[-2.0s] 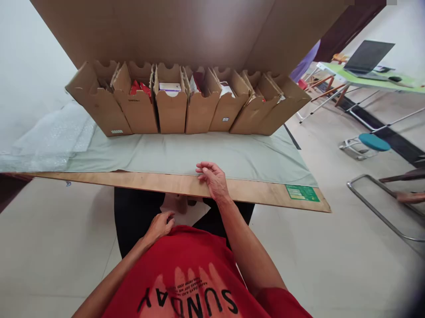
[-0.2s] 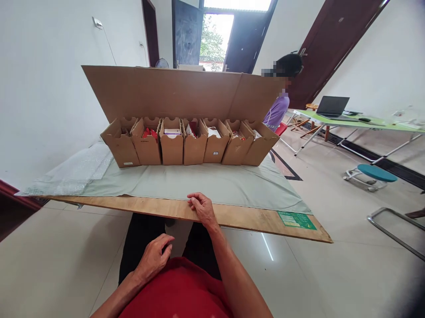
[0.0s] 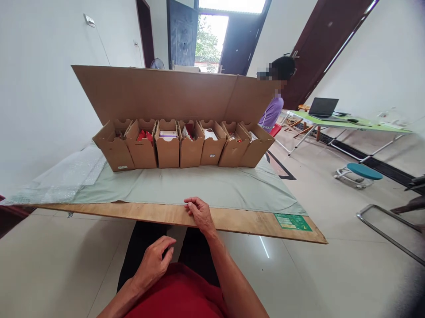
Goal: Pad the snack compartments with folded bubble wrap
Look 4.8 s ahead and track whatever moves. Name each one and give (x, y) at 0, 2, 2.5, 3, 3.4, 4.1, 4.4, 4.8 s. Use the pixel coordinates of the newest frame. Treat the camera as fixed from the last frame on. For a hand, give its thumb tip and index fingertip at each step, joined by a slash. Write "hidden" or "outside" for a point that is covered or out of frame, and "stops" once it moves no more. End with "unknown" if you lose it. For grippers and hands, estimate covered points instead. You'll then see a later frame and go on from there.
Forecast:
long bubble wrap sheet: hidden hidden (80, 163) (86, 175) (176, 189) (178, 180) (177, 181) (197, 186)
left hand: (171, 247)/(177, 245) (169, 202)/(175, 196) (86, 178)/(84, 178) (89, 165)/(87, 177) (190, 185)/(187, 191) (192, 185)/(190, 194) (195, 187)/(193, 195) (202, 192)/(201, 201)

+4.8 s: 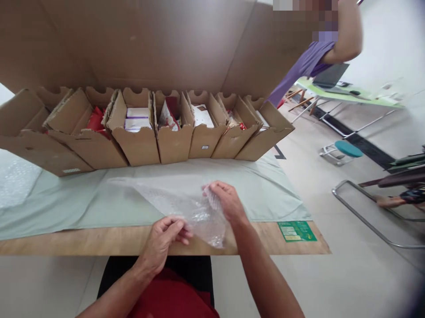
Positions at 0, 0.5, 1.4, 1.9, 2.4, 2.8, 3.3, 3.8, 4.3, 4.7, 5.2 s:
long bubble wrap sheet: (181, 203) (193, 195) (193, 198) (191, 199) (202, 213) (199, 213) (198, 211) (215, 229) (208, 227) (203, 199) (205, 200)
left hand: (187, 219)/(187, 226) (177, 198)/(182, 191) (174, 198)/(177, 184) (157, 222)/(159, 205) (145, 217)/(145, 219) (150, 203)/(147, 204) (152, 199)/(144, 201) (187, 167)/(184, 168) (200, 254)/(207, 242) (194, 220)/(193, 197) (189, 216)/(190, 201)
right hand: (209, 184)/(208, 191) (235, 200)/(230, 192) (217, 206)/(214, 194) (237, 232)/(226, 229) (266, 232)/(264, 234) (249, 226)/(252, 217) (245, 214)/(250, 207) (240, 279)/(237, 257) (219, 275)/(215, 287) (226, 215)/(215, 209) (206, 237)/(204, 221)

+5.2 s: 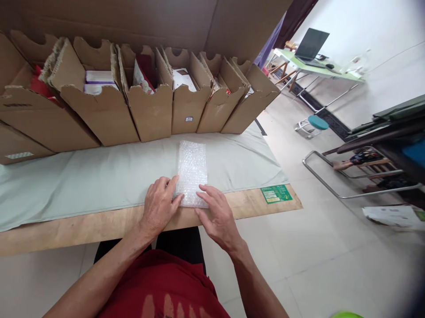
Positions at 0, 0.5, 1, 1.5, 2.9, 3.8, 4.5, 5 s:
long bubble wrap sheet: (193, 173) (186, 177) (184, 174) (184, 177) (196, 198) (242, 235) (403, 169) (345, 164)
cardboard bin with Super Meal box: (251, 96) (251, 96) (251, 96) (251, 96) (251, 95) (289, 156) (292, 159) (299, 159)
left hand: (177, 191)/(177, 177) (175, 202)/(180, 203) (171, 189)/(171, 174) (173, 185)/(175, 175) (192, 196)/(192, 191) (227, 233)/(238, 224) (277, 187)/(263, 195) (272, 186)/(263, 190)
right hand: (196, 208)/(193, 194) (200, 201)/(195, 191) (194, 202)/(186, 192) (200, 188)/(196, 175) (257, 101)/(254, 96) (269, 273)/(263, 191) outside/(421, 168) (370, 163)/(384, 170)

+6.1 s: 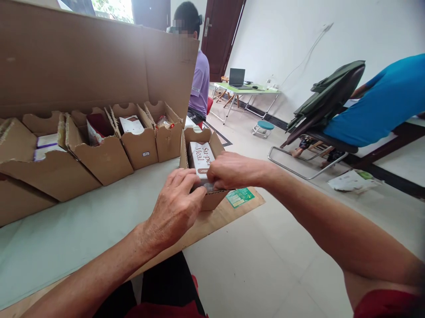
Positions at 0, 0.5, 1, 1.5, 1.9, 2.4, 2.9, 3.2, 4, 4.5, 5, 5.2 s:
shorter bubble wrap sheet: hidden hidden hidden hidden hidden hidden hidden hidden outside outside outside (11, 289)
cardboard bin with Super Meal box: (205, 168) (207, 173) (201, 138) (191, 125) stops
cardboard bin with red and clear snack packet: (166, 131) (166, 131) (166, 131) (166, 131) (169, 137) (221, 192) (128, 194) (104, 173) (97, 171) stops
right hand: (218, 180)/(220, 186) (218, 206)/(217, 191) (205, 156)/(205, 148) (202, 136)/(201, 131) (178, 142)/(175, 144) (253, 228)/(260, 203) (175, 202)/(172, 189) (148, 183)/(150, 175) (150, 185)/(156, 179) (149, 185)/(156, 181) (145, 192)/(148, 180) (113, 267)/(116, 222)

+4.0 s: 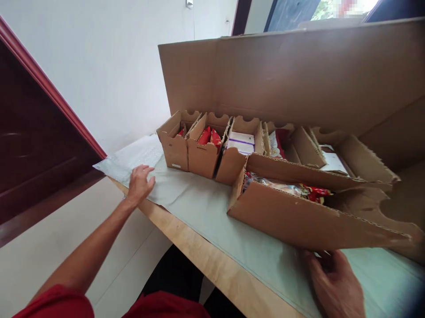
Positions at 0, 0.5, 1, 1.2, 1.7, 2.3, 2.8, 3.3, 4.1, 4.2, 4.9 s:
shorter bubble wrap sheet: (145, 156) (143, 155) (155, 201) (212, 249) (290, 298) (303, 308) outside outside outside outside outside
left hand: (154, 177)/(157, 171) (144, 165)/(145, 167) (172, 207)/(172, 211) (236, 261)/(236, 267) (240, 290)/(251, 291) (228, 302)/(259, 293) (261, 298)/(257, 302) (257, 269)/(255, 249) outside outside outside
right hand: (304, 249)/(312, 246) (304, 249)/(309, 247) (321, 270)/(322, 251) (253, 313)/(264, 262) (359, 317)/(347, 300) outside outside outside outside outside outside

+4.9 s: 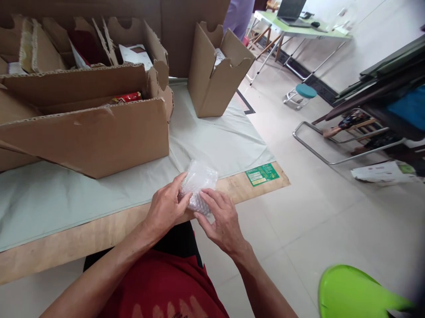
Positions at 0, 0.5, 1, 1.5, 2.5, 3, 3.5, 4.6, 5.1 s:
shorter bubble wrap sheet: (199, 185) (199, 193) (195, 188) (178, 199) (142, 87) hidden hidden (138, 188) (157, 181)
cardboard bin with red and clear snack packet: (92, 122) (92, 122) (92, 122) (92, 122) (79, 109) (66, 106) (112, 126) (80, 189) (112, 176)
left hand: (186, 192)/(188, 174) (180, 209)/(193, 206) (183, 185)/(183, 173) (174, 200)/(182, 196) (82, 148)/(103, 137) (80, 148)/(80, 118) (87, 155)/(63, 134) unknown
right hand: (198, 210)/(198, 195) (207, 207)/(201, 206) (200, 189)/(199, 175) (188, 202)/(190, 189) (142, 57)/(142, 71) unknown

